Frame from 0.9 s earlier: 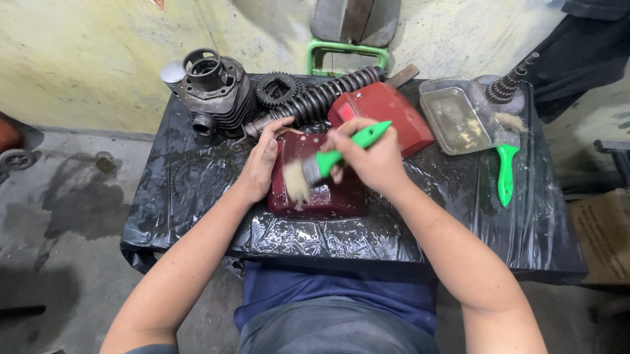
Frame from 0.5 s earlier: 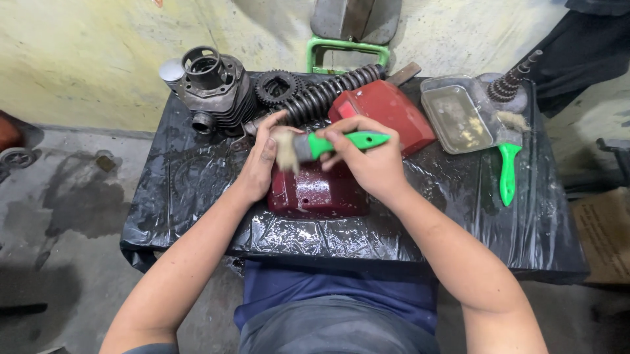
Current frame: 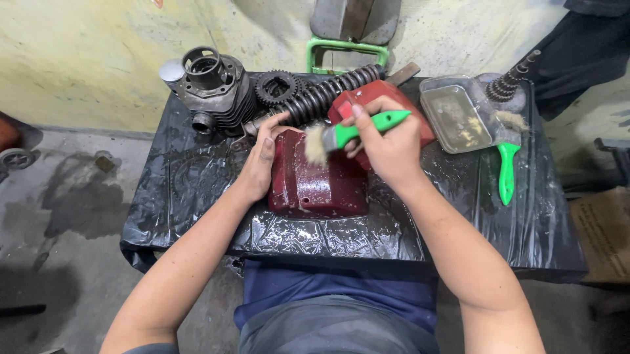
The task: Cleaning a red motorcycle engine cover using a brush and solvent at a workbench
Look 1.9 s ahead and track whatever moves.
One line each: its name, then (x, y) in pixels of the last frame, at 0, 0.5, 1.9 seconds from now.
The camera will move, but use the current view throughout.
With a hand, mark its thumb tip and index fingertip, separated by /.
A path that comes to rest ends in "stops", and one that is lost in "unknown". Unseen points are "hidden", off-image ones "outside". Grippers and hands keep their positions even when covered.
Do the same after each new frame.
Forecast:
green-handled paintbrush: (352, 131) (332, 152) (326, 253)
left hand: (268, 139)/(288, 115) (267, 138)/(289, 114) (284, 147)/(283, 113)
right hand: (356, 108)/(354, 120) (336, 126)/(331, 141) (306, 262)/(327, 255)

